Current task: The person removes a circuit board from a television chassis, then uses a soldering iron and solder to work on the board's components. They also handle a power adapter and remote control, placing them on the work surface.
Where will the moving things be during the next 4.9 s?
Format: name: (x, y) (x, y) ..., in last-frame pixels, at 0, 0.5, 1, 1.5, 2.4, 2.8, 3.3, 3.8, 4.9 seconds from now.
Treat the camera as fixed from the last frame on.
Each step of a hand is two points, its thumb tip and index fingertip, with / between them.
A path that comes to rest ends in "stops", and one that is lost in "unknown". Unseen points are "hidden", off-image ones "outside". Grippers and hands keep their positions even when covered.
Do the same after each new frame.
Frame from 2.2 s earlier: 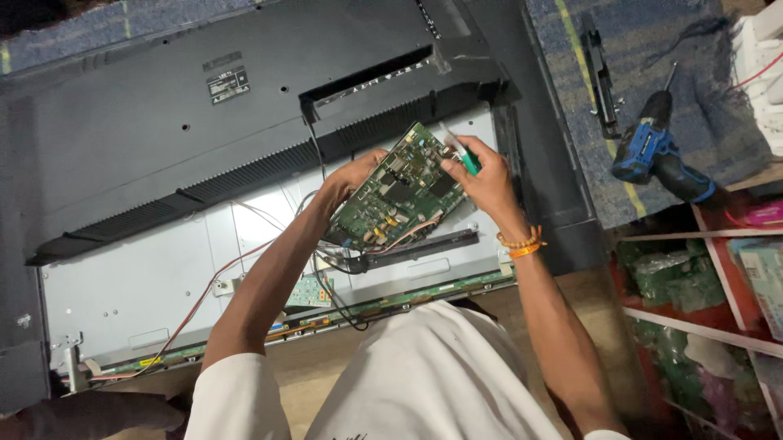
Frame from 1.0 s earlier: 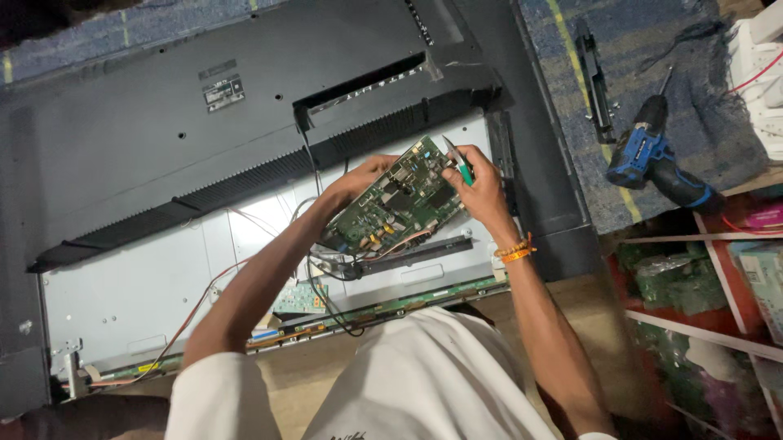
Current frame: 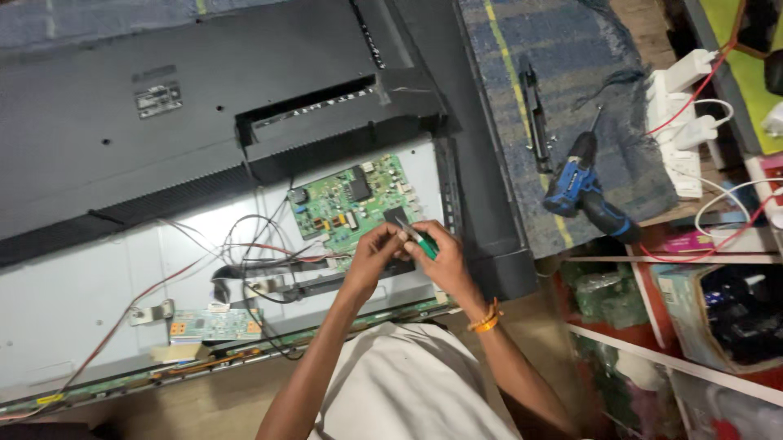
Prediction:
green main circuit board with black insulating sheet: (355, 205) (355, 205) (355, 205) (362, 221) (345, 209) (353, 259) (360, 267) (352, 272) (345, 270)
green-handled cutting pliers: (421, 240) (504, 172) (572, 103) (541, 117) stops
left hand: (400, 237)/(404, 243) (403, 249)/(411, 255) (384, 270)/(392, 272) (330, 259)/(326, 255) (263, 211)/(272, 212) (275, 293)/(290, 278) (299, 299)/(301, 286) (303, 301)/(303, 289) (376, 314)/(370, 291)
right hand: (410, 242)/(415, 229) (502, 179)/(509, 171) (563, 107)/(576, 97) (465, 143)/(463, 146) (405, 188)/(409, 172) (433, 255)/(426, 246) (440, 278)/(429, 259) (407, 280)/(396, 261) (390, 272)/(374, 257)

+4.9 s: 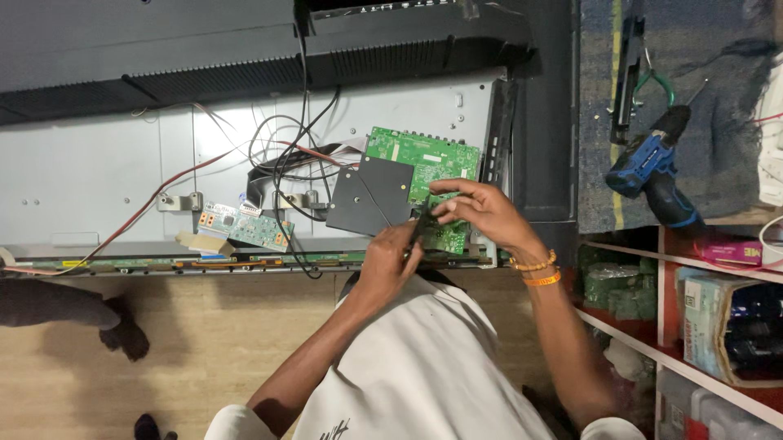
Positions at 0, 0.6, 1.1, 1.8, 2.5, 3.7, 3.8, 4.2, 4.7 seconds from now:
green main circuit board with black insulating sheet: (407, 189) (407, 190) (407, 189) (409, 189) (410, 187) (382, 186) (379, 188) (370, 190) (376, 196)
left hand: (419, 244)/(419, 220) (414, 239)/(411, 226) (378, 233)/(377, 220) (391, 249)/(403, 228) (416, 239)/(405, 211) (404, 247)/(396, 251) (403, 248)/(386, 250) (392, 239)/(365, 227) (372, 230)/(361, 233)
right hand: (447, 205)/(432, 186) (434, 203)/(420, 185) (458, 215)/(456, 184) (453, 213)/(446, 199) (447, 214)/(443, 189) (418, 229)/(392, 197) (411, 227)/(391, 200) (394, 216)/(380, 199) (384, 214)/(365, 199)

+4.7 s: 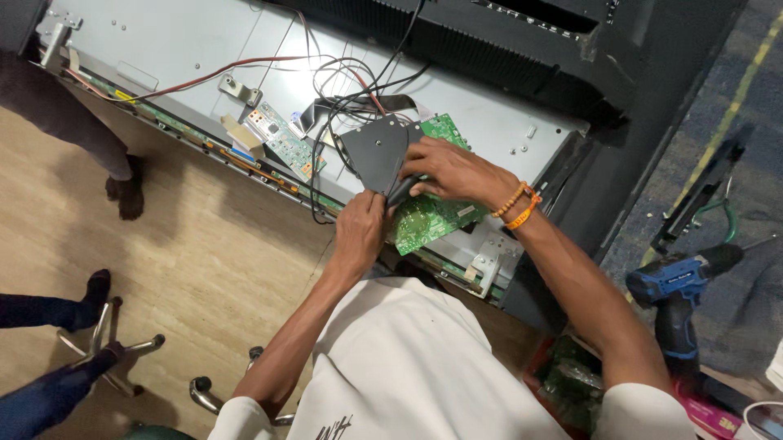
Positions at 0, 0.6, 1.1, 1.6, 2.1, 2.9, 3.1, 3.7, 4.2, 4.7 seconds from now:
green main circuit board with black insulating sheet: (414, 180) (410, 175) (412, 167) (412, 163) (415, 170) (444, 117) (427, 89) (436, 99) (422, 178) (417, 168)
left hand: (392, 209)/(381, 207) (385, 214)/(389, 204) (387, 216)/(376, 203) (385, 215)/(385, 201) (367, 223)/(374, 206) (378, 119)/(377, 97) (357, 62)/(361, 51) (377, 132)/(367, 135) (384, 207)/(404, 214) (392, 220)/(403, 220)
right hand: (412, 198)/(403, 177) (417, 209)/(409, 192) (418, 201)/(412, 195) (418, 206)/(419, 193) (484, 210)/(496, 189) (532, 101)/(529, 95) (522, 52)/(518, 54) (525, 78)/(525, 75) (511, 195)/(514, 186) (502, 204)/(501, 194)

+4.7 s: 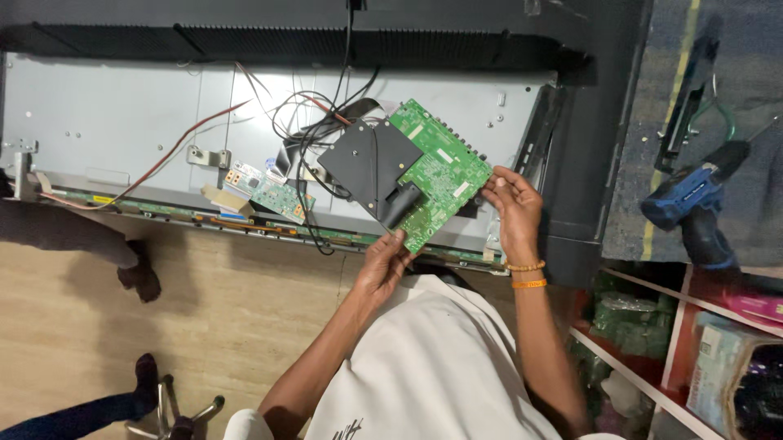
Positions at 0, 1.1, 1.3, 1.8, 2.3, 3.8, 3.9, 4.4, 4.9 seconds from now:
green main circuit board with black insulating sheet: (406, 171) (440, 152) (477, 165) (406, 152) stops
silver soldering station power unit: hidden hidden hidden outside outside (631, 347) (643, 315) (647, 248) (647, 227)
soldering iron stand with iron: hidden hidden hidden hidden hidden (701, 348) (710, 314) (694, 247) (697, 220)
coiled black power cord with plug: hidden hidden hidden hidden hidden (613, 168) (646, 142) (734, 88) (661, 52)
left hand: (399, 233)/(410, 228) (409, 191)/(411, 203) (435, 200)/(440, 210) (509, 285)/(510, 294) (583, 399)/(578, 406) (608, 152)/(610, 138) (642, 138)/(642, 124) (760, 88)/(763, 67) (661, 36)/(659, 10)
right hand: (498, 180)/(494, 170) (565, 340)/(567, 329) (608, 401)/(610, 392) outside outside (617, 360)/(683, 365) (633, 327)/(710, 336) (636, 266)/(710, 264) (649, 242)/(683, 229)

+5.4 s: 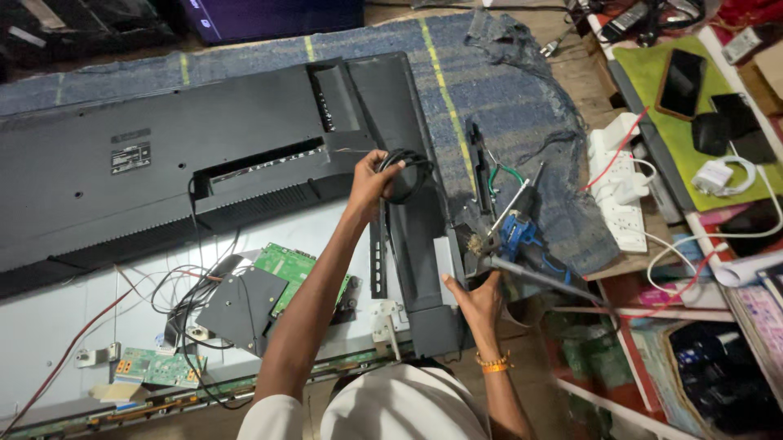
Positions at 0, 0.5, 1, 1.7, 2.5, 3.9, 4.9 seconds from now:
silver soldering station power unit: (447, 269) (438, 255) (432, 261) (449, 269) (486, 259) (470, 266) (456, 252)
soldering iron stand with iron: (477, 248) (467, 244) (464, 233) (484, 249) (416, 163) (409, 164) (409, 164)
coiled black power cord with plug: (403, 174) (394, 185) (387, 176) (383, 191) (394, 248) (412, 226) (445, 185)
left hand: (401, 164)/(390, 164) (393, 180)/(384, 178) (388, 181)/(378, 176) (380, 190)/(376, 187) (389, 263)/(385, 250) (410, 237)/(410, 215) (454, 187)/(455, 178)
right hand: (446, 277)/(487, 265) (431, 275)/(487, 258) (465, 255)/(475, 253) (480, 284)/(488, 275) (402, 186)/(442, 165) (459, 277)/(491, 264) (445, 252)/(468, 233)

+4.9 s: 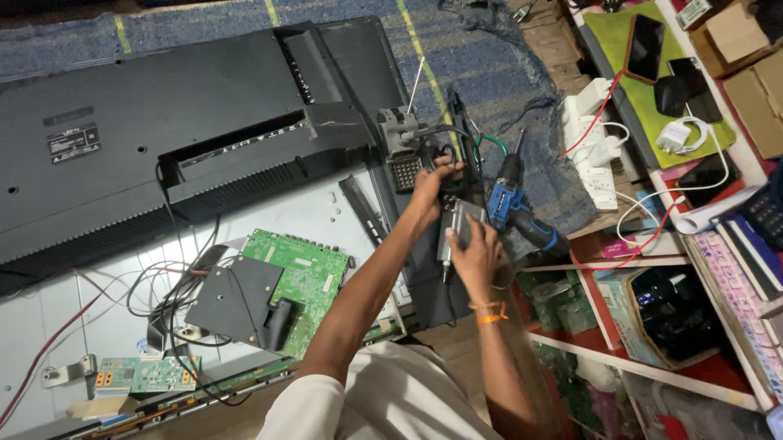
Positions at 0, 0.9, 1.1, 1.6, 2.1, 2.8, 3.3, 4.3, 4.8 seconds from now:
coiled black power cord with plug: (443, 165) (448, 178) (449, 173) (444, 162) (445, 155) (460, 141) (456, 136) (453, 149) (452, 153)
left hand: (452, 167)/(453, 158) (448, 173)/(442, 167) (445, 169)/(447, 170) (430, 173)/(425, 160) (439, 151)/(434, 150) (464, 147)/(462, 155) (432, 158)/(430, 138) (438, 157)/(434, 144) (431, 156)/(430, 143)
right hand: (448, 233)/(470, 212) (450, 200)/(456, 172) (463, 181)/(468, 164) (543, 145)/(532, 153) (483, 133)/(485, 125) (474, 147)/(472, 147) (509, 102)/(492, 98) (453, 166)/(460, 169) (467, 202)/(477, 214)

